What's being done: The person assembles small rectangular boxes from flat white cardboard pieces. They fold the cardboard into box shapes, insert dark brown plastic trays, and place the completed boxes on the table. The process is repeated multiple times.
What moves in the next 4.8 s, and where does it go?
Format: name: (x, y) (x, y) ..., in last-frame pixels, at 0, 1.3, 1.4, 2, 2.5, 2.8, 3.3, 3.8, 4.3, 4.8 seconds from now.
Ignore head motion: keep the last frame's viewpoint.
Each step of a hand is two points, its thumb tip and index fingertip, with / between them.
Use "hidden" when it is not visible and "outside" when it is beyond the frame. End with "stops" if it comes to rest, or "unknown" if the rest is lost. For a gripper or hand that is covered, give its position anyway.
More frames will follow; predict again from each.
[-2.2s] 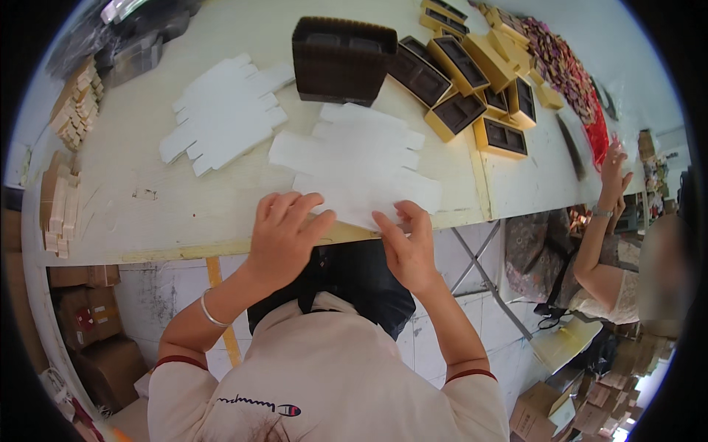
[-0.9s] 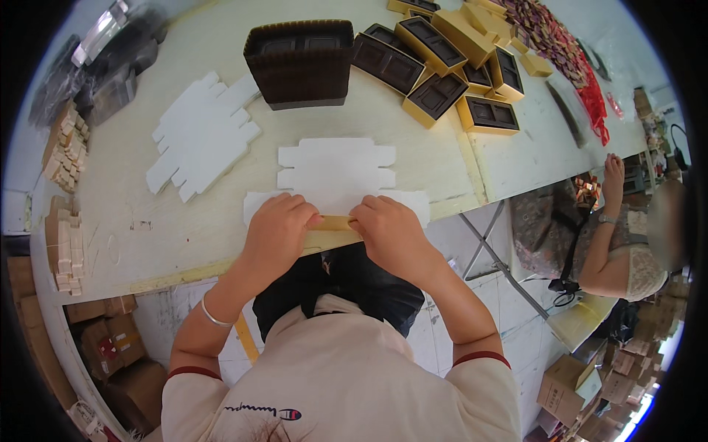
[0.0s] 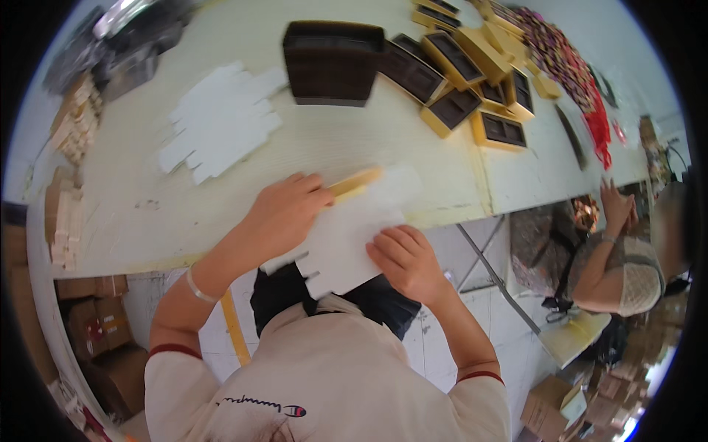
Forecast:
white and gold cardboard box blank: (345, 227) (332, 201) (332, 202) (338, 207) (340, 196) (335, 194) stops
left hand: (315, 211)/(326, 203) (303, 193)/(309, 169) (294, 176)/(303, 152) (297, 235)/(315, 224) (324, 252)/(327, 239) (332, 251)/(335, 244) (328, 248)/(332, 225) (331, 239)/(333, 222) (331, 250)/(326, 244) (323, 249)/(317, 247)
right hand: (383, 262)/(371, 247) (372, 225)/(351, 216) (371, 226)/(350, 218) (326, 258)/(328, 250) (346, 247)/(350, 242) (356, 255)/(343, 237) (352, 247)/(348, 241) (343, 246)/(341, 230) (351, 253)/(347, 246) (343, 254)/(341, 245)

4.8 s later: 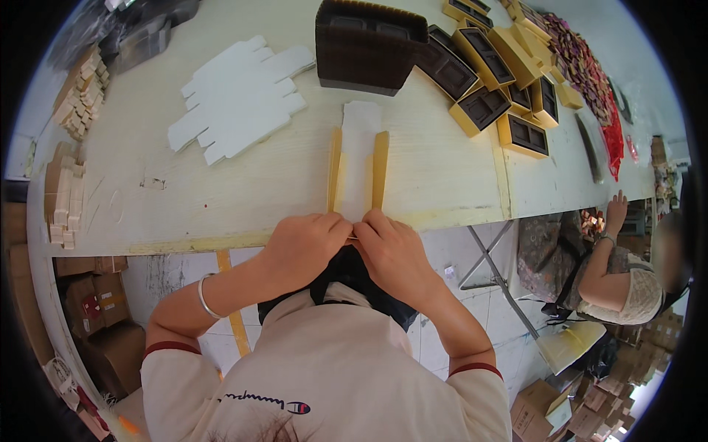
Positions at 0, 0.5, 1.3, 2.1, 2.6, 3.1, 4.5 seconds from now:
white and gold cardboard box blank: (356, 182) (350, 204) (344, 187) (349, 182) (346, 181) (337, 183) (348, 190)
left hand: (341, 239)/(335, 237) (329, 229)/(333, 218) (339, 241)/(347, 218) (342, 224)/(345, 207) (335, 226)/(338, 219) (333, 210)/(339, 186) (340, 170)/(313, 73)
right hand: (361, 245)/(360, 237) (362, 254)/(359, 242) (355, 233)/(362, 227) (354, 228)/(361, 224) (357, 233)/(351, 222) (366, 237)/(356, 231) (401, 41)/(405, 43)

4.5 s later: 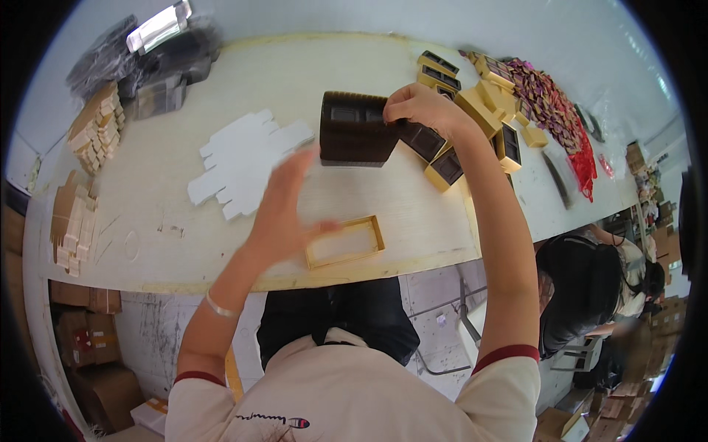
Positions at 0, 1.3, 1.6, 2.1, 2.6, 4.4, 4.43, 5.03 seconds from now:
white and gold cardboard box blank: (345, 242) (348, 230) (349, 242) (355, 246) (340, 244) (492, 94) stops
dark brown plastic tray: (358, 109) (373, 252) (350, 238) (356, 243) (341, 243) (490, 93) stops
white and gold cardboard box blank: (247, 161) (247, 161) (247, 161) (247, 161) (247, 161) (287, 232) (305, 238) (328, 249)
left hand: (338, 227)/(317, 150) (345, 279)/(350, 233) (333, 261)/(326, 224) (336, 267)/(344, 215) (348, 283)/(356, 229) (267, 273)/(270, 267) (276, 284)/(278, 279) (317, 293)/(316, 278)
right hand: (382, 119)/(386, 120) (379, 214)/(373, 217) (374, 249)/(365, 222) (375, 268)/(362, 240) (364, 273)/(353, 255) (337, 279)/(332, 265) (338, 287)/(337, 277) (345, 295)/(345, 284)

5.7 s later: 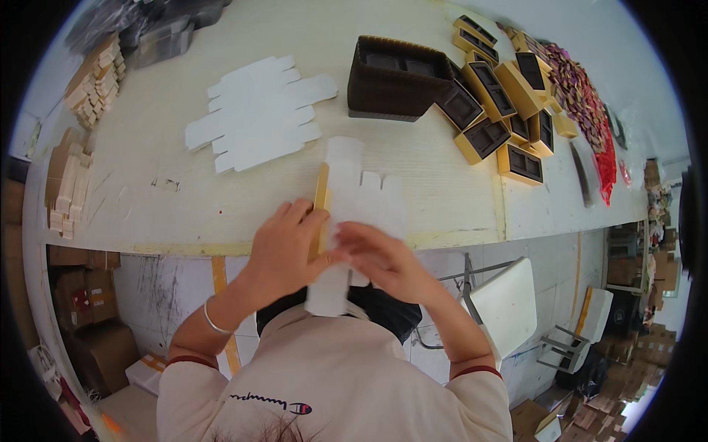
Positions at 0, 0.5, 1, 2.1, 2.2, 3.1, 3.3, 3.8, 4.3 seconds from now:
white and gold cardboard box blank: (345, 221) (344, 207) (341, 224) (353, 213) (351, 211) (362, 203) (360, 197) stops
left hand: (337, 249)/(327, 216) (322, 193)/(335, 195) (324, 220)/(336, 214) (330, 263)/(325, 246) (332, 259)/(327, 246) (360, 251)/(356, 240) (358, 243)/(352, 240) (360, 242)/(362, 219) (356, 246)/(354, 237)
right hand: (359, 264)/(342, 229) (360, 230)/(358, 218) (352, 258)/(349, 246) (360, 268)/(364, 256) (349, 267)/(357, 255) (373, 261)/(363, 241) (388, 261)/(372, 223) (375, 237)/(376, 227) (370, 251)/(370, 240)

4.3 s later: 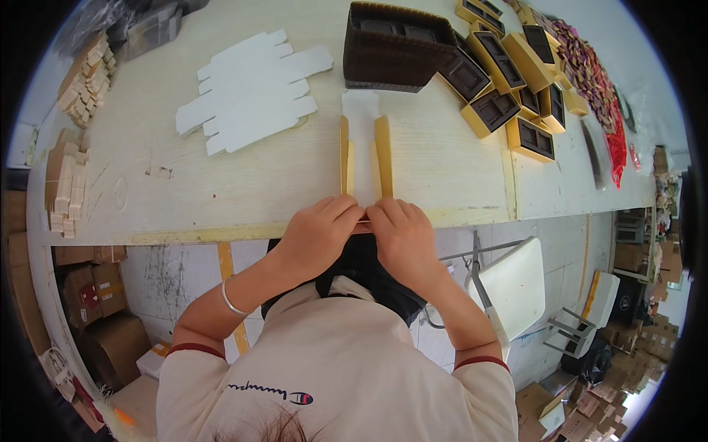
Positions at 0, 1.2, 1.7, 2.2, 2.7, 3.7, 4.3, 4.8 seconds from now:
white and gold cardboard box blank: (364, 171) (351, 165) (359, 167) (348, 165) (355, 166) (357, 163) (386, 185) (363, 189)
dark brown plastic tray: (402, 27) (402, 27) (402, 27) (402, 27) (402, 27) outside (388, 180) (365, 184)
left hand: (357, 226)/(355, 217) (351, 211)/(344, 207) (353, 216)/(356, 202) (346, 193)/(356, 175) (335, 214)/(345, 204) (330, 192)/(342, 130) (350, 209)/(368, 151) (350, 224)/(373, 150)
right hand: (373, 231)/(373, 219) (363, 210)/(370, 203) (375, 235)/(360, 212) (367, 214)/(367, 197) (368, 217)/(366, 205) (441, 27)/(448, 24) (394, 145)/(404, 150) (387, 225)/(387, 204)

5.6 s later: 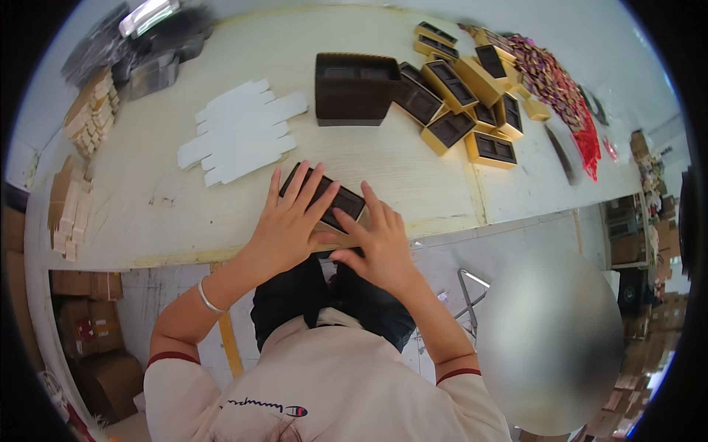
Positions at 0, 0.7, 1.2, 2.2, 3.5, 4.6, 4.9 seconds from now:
white and gold cardboard box blank: (322, 201) (478, 77) stops
white and gold cardboard box blank: (242, 131) (239, 129) (295, 227) (331, 200) (335, 219) (339, 198) (339, 195)
left hand: (331, 235)/(335, 182) (245, 175)/(244, 159) (315, 283)/(317, 272) (330, 230)/(332, 227) (325, 212)/(332, 205) (331, 250)/(328, 235) (335, 236)/(331, 227)
right hand: (342, 240)/(340, 211) (414, 152)/(422, 112) (342, 274)/(344, 266) (354, 224)/(359, 223) (350, 253)/(344, 243) (342, 248)/(347, 235) (327, 237)/(344, 221)

